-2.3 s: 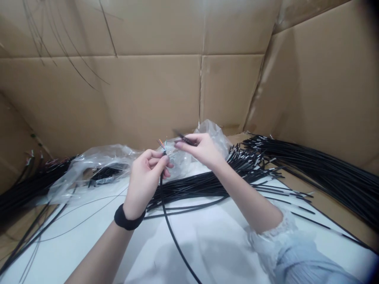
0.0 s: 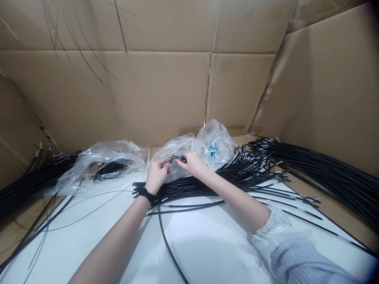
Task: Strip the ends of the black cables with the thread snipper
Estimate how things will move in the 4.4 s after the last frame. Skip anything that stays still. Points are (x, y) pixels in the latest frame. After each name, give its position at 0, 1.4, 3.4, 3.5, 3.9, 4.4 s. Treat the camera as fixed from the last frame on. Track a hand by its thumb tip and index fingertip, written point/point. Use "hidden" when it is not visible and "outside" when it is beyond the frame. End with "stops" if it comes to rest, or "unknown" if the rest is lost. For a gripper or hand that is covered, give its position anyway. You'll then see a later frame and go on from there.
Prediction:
black thread snipper: (179, 159) (180, 155) (190, 210) (191, 209) (191, 212) (179, 223)
black cable with exposed colored wires: (162, 226) (181, 214) hidden hidden hidden hidden
left hand: (170, 165)/(173, 166) (165, 155)/(164, 148) outside outside (19, 248)/outside (51, 228)/(50, 224)
right hand: (176, 160)/(181, 164) (169, 160)/(174, 168) (196, 210)/(196, 213) (196, 210)/(197, 214) (193, 210)/(196, 214) (189, 227)/(185, 222)

